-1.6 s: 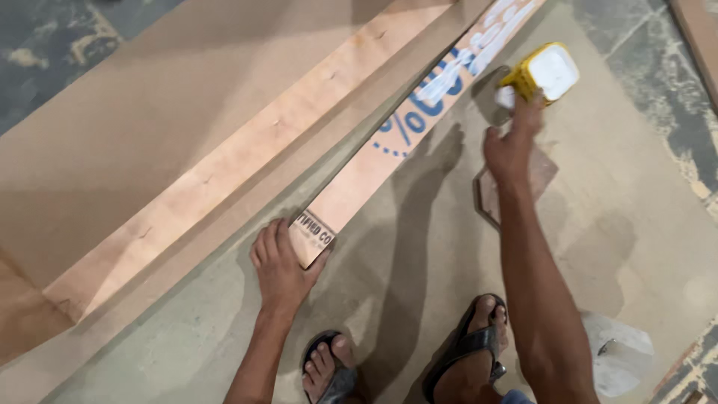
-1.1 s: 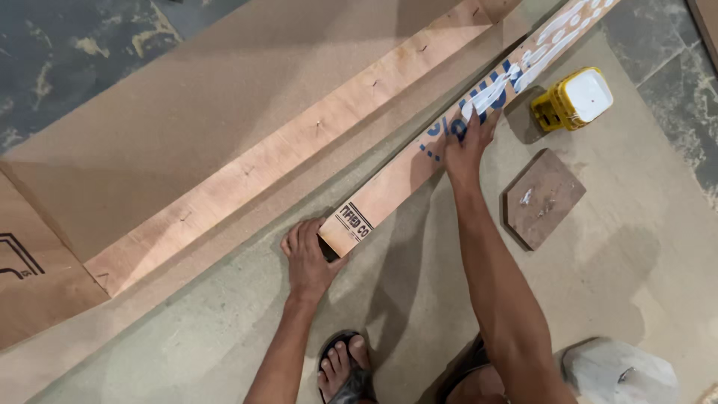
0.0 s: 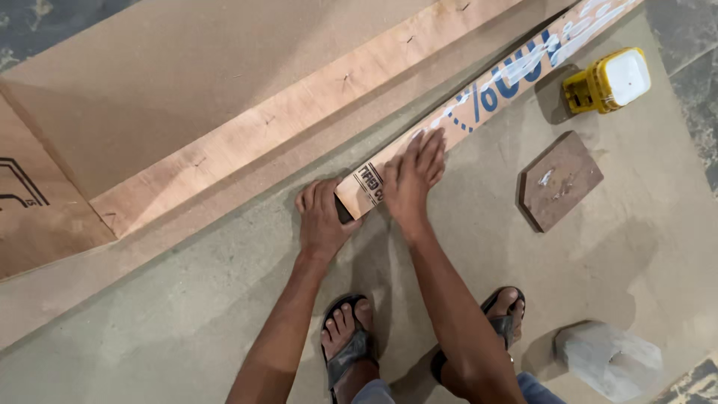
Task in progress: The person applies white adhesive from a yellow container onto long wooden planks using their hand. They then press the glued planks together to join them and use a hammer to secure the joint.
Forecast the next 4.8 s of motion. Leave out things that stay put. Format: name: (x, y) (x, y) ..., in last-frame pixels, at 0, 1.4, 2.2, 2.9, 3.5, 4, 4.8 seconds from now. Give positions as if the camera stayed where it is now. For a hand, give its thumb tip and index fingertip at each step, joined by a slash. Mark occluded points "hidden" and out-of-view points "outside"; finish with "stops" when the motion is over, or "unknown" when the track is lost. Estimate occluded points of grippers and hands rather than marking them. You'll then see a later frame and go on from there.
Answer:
long plywood strip with blue print: (494, 92) (510, 87) (525, 91) (506, 86) (515, 79) (498, 70) (495, 92)
left hand: (362, 222)/(338, 180) (376, 212)/(348, 169) (361, 186)/(359, 175) (333, 179)/(352, 170) (332, 174)/(350, 167) (323, 172)/(336, 177) (323, 173)/(337, 178)
right hand: (396, 160)/(424, 132) (576, 130)/(608, 113) (411, 188)/(442, 152) (380, 187)/(408, 154) (352, 219)/(376, 181) (536, 106)/(590, 82) (548, 121)/(586, 105)

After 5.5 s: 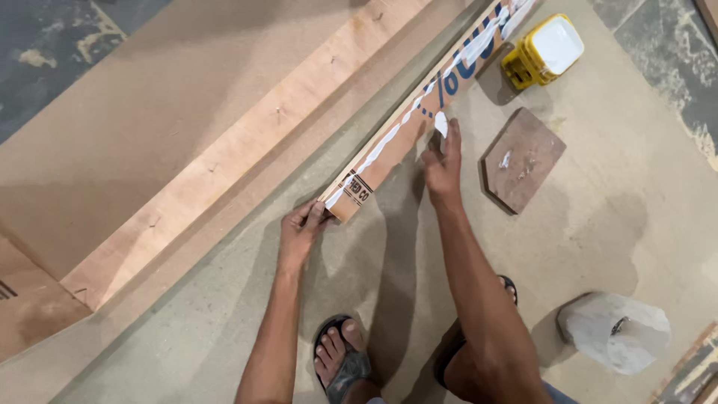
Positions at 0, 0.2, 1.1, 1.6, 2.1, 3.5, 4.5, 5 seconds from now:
long plywood strip with blue print: (454, 76) (444, 82) (440, 100) (443, 87) (466, 60) (460, 76) (483, 42) (477, 49)
left hand: (320, 203)/(327, 197) (304, 202)/(317, 201) (288, 222)/(300, 221) (298, 209)/(311, 208) (322, 183)/(338, 186) (328, 190)/(333, 183) (337, 168)/(350, 171) (340, 168)/(354, 169)
right hand: (430, 151)/(454, 116) (436, 138)/(458, 104) (472, 94)/(489, 55) (446, 134)/(458, 92) (424, 164)/(436, 119) (531, 98)/(570, 53) (459, 150)/(483, 115) (431, 144)/(452, 98)

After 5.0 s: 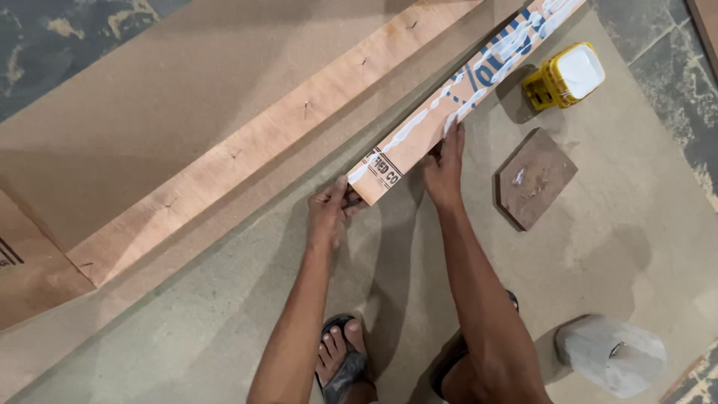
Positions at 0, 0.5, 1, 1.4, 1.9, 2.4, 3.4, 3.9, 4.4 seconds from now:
long plywood strip with blue print: (485, 70) (477, 66) (463, 60) (479, 69) (469, 67) (484, 63) (476, 56) (483, 65) (495, 66)
right hand: (433, 158)/(456, 115) (396, 194)/(413, 146) (367, 231)/(372, 188) (389, 242)/(380, 207) (530, 98)/(566, 69) (548, 95)/(591, 64) (471, 93)/(482, 59) (418, 123)/(445, 101) (463, 126)/(505, 93)

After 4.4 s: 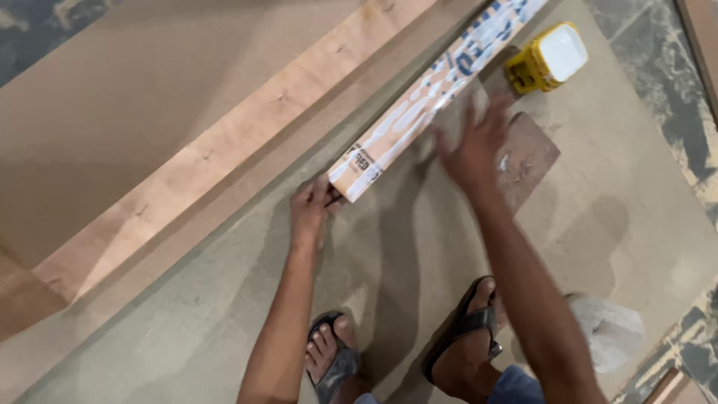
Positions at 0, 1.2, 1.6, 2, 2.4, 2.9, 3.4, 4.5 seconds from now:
long plywood strip with blue print: (462, 65) (452, 79) (443, 63) (459, 68) (458, 65) (447, 52) (437, 54) (441, 50)
yellow glue container: (546, 58) (546, 58) (546, 58) (546, 58) (546, 58) (546, 58) (546, 58) (505, 54)
small brown board with cut corner: (524, 160) (524, 160) (524, 160) (524, 160) (524, 160) (524, 160) (504, 150) (547, 27)
left hand: (321, 179)/(334, 179) (306, 192)/(319, 192) (298, 192)/(310, 190) (318, 185)/(331, 181) (307, 181)/(332, 181) (285, 175)/(323, 177) (275, 183)/(308, 181) (282, 169)/(311, 169)
right hand: (434, 129)/(475, 92) (490, 119)/(524, 87) (471, 120)/(497, 80) (374, 170)/(397, 130) (345, 204)/(369, 160) (332, 234)/(341, 188) (458, 155)/(520, 142) (506, 72)/(598, 19)

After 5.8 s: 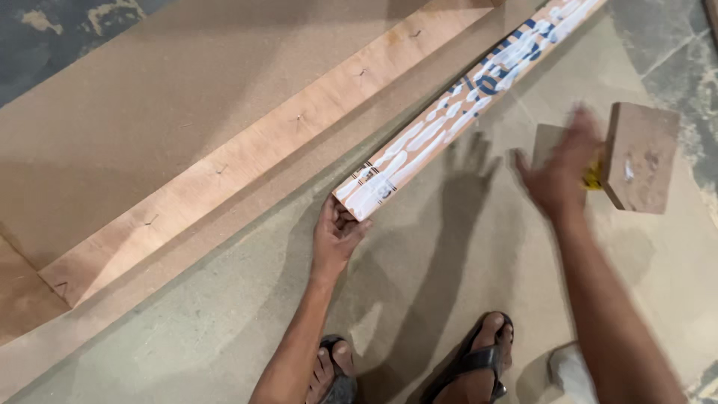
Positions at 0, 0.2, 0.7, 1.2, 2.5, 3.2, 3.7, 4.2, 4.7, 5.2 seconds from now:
long plywood strip with blue print: (485, 81) (498, 92) (481, 110) (419, 157) (408, 175) (412, 153) (377, 140) (378, 138) (359, 108) (362, 126)
left hand: (369, 223)/(349, 190) (381, 227)/(351, 189) (377, 261)/(343, 214) (275, 321)/(242, 271) (262, 321)/(232, 274) (246, 272)/(193, 235) (218, 269)/(159, 236) (203, 281)/(147, 247) (140, 262)/(90, 208) (166, 279)/(96, 223)
right hand: (514, 157)/(578, 111) (483, 176)/(524, 132) (509, 132)/(484, 120) (459, 182)/(435, 168) (412, 194)/(407, 162) (432, 182)/(416, 117) (380, 238)/(375, 143) (369, 192)/(372, 103) (351, 223)/(337, 150) (340, 175)/(364, 95)

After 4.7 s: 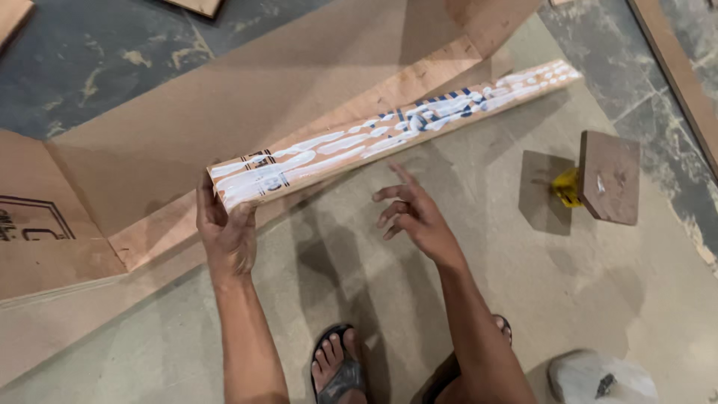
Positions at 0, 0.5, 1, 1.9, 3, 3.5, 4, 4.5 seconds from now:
long plywood strip with blue print: (420, 121) (422, 131) (418, 147) (433, 134) (440, 130) (440, 130) (443, 120) (425, 117)
left hand: (246, 204)/(216, 166) (260, 220)/(222, 173) (267, 209)/(238, 177) (282, 204)/(252, 167) (289, 200)/(256, 166) (286, 209)/(255, 174) (289, 206)/(253, 167) (274, 228)/(222, 204)
right hand: (396, 218)/(394, 157) (392, 180)/(421, 119) (375, 214)/(388, 164) (407, 198)/(426, 154) (407, 210)/(413, 160) (387, 223)/(408, 164) (349, 224)/(369, 175) (496, 174)/(496, 119)

